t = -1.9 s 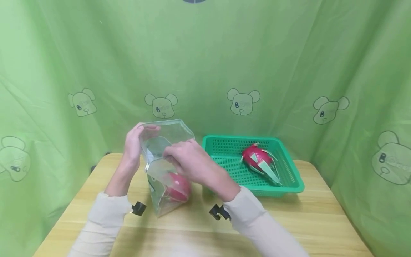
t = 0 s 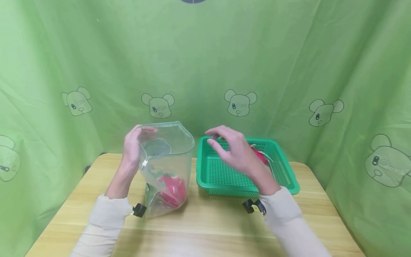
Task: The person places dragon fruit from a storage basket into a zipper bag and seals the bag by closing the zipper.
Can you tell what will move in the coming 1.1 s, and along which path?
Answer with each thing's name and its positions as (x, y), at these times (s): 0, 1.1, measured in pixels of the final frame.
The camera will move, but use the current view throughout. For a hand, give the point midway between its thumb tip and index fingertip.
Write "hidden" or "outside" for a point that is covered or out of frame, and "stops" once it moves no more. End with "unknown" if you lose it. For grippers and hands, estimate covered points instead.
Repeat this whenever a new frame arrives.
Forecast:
right hand: (217, 139) (240, 130)

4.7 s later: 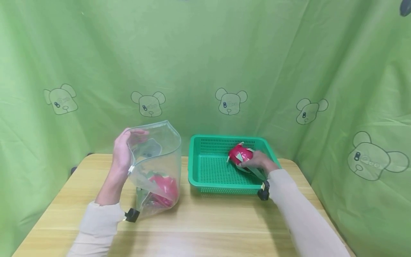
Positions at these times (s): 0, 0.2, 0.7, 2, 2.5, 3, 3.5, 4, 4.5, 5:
dragon fruit with long leaves: (241, 156) (241, 156) (241, 156) (240, 157) (240, 157) (242, 154) (243, 149) (245, 145) (246, 141) (248, 138)
right hand: (255, 161) (255, 160) (255, 157) (254, 158) (255, 157) (256, 154) (257, 150) (260, 146) (261, 145) (264, 143)

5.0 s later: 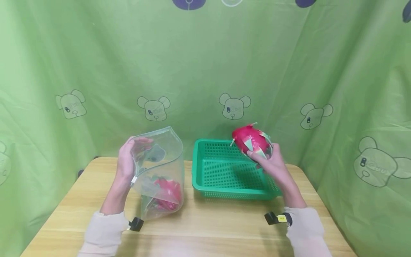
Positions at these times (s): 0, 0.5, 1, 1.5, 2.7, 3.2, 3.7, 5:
dragon fruit with long leaves: (251, 142) (250, 142) (243, 143) (244, 138) (235, 133) (229, 133) (221, 132) (189, 136)
right hand: (267, 147) (267, 148) (265, 148) (266, 143) (259, 141) (256, 141) (249, 139) (216, 140)

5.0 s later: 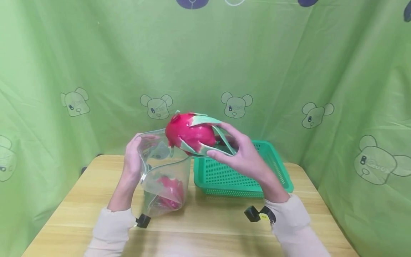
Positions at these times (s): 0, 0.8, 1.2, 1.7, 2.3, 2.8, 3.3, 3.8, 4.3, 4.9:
dragon fruit with long leaves: (193, 133) (182, 136) (178, 143) (176, 144) (172, 151) (172, 160) (172, 164) (171, 169) stops
right hand: (219, 138) (203, 138) (195, 144) (191, 148) (184, 157) (183, 167) (184, 169) (182, 172) (184, 170) (186, 171)

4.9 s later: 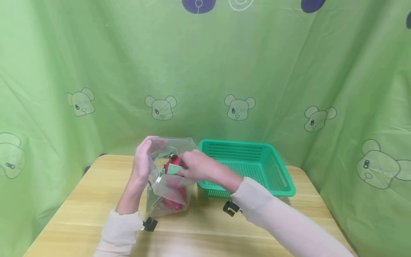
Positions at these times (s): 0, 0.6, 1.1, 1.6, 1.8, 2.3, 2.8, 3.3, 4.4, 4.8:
left hand: (168, 140) (169, 140) (171, 139) (169, 138) (167, 137) (166, 136) (166, 137) (170, 140) (169, 162) (165, 160)
right hand: (189, 172) (188, 173) (182, 173) (182, 174) (185, 169) (200, 142) (197, 136) (200, 135) (203, 132) (204, 138)

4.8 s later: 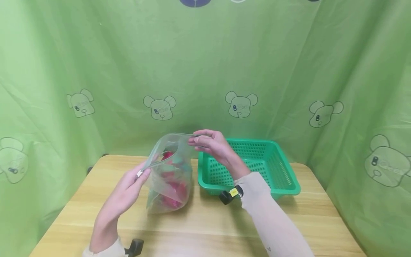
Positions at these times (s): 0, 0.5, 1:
left hand: (164, 162) (157, 162) (148, 160)

